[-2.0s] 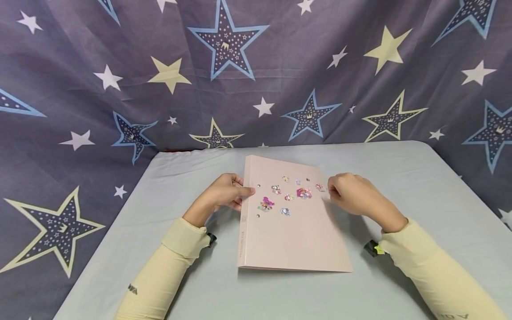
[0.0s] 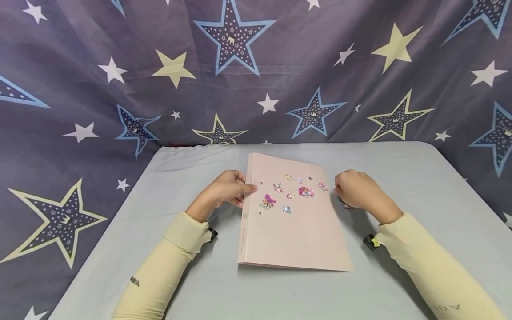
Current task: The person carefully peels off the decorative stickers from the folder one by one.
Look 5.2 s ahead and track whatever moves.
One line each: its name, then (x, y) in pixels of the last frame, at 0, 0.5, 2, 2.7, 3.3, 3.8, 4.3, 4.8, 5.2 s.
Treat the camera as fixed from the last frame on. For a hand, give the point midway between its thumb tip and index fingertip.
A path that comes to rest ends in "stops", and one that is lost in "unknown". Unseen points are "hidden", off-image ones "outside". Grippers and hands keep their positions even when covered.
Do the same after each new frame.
light pink cartoon sticker: (323, 187) (322, 186) (321, 183) (334, 181) (340, 191) (340, 196) hidden hidden hidden
right hand: (331, 192) (319, 189) (319, 182) (334, 181) (339, 187) (341, 192) (335, 185) (315, 182) (307, 179)

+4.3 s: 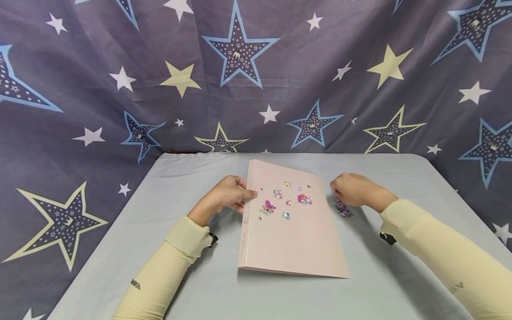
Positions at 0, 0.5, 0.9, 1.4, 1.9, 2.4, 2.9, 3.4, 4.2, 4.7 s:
right hand: (333, 193) (314, 189) (306, 186) (301, 187) (301, 188) (300, 187) (297, 186) (298, 187) (301, 184) (305, 182)

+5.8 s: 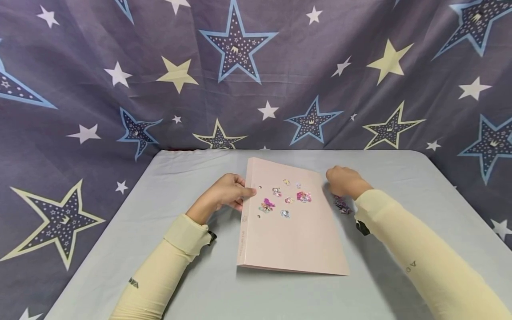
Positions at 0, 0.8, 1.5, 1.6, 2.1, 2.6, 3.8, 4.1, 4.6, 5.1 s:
right hand: (324, 183) (322, 186) (303, 188) (302, 189) (294, 195) (296, 195) (297, 195) (297, 195) (299, 193) (304, 193)

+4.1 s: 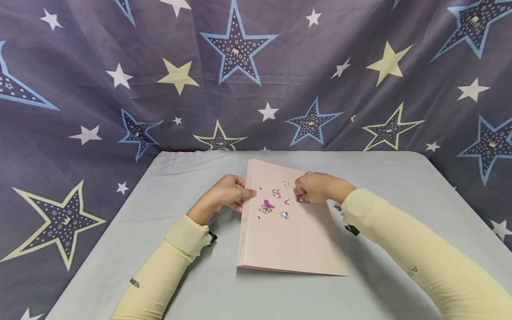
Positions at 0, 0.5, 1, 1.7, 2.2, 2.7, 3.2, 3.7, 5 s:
large magenta cartoon sticker: (302, 198) (302, 198) (306, 197) (328, 196) (341, 199) (337, 196) (341, 202) hidden hidden
right hand: (297, 195) (299, 194) (304, 194) (326, 193) (342, 193) (338, 192) (321, 186) (303, 187) (292, 189)

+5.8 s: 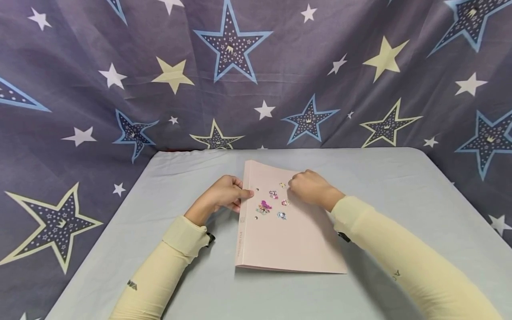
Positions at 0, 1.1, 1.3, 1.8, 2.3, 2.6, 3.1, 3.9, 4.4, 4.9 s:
small lilac sticker: (291, 188) (291, 185) (291, 184) (294, 183) (295, 185) (294, 185) (292, 183) (294, 181) (298, 179) (318, 176)
right hand: (288, 189) (288, 185) (289, 184) (290, 182) (290, 188) (288, 186) (288, 184) (291, 179) (295, 176) (315, 172)

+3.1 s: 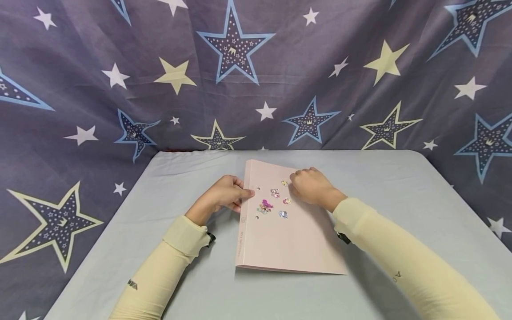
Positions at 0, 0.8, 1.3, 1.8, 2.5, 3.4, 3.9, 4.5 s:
small lilac sticker: (293, 184) (295, 182) (298, 180) (319, 177) (331, 187) (329, 188) hidden hidden
right hand: (289, 184) (292, 180) (296, 177) (316, 174) (328, 183) (325, 189) (317, 186) (298, 192)

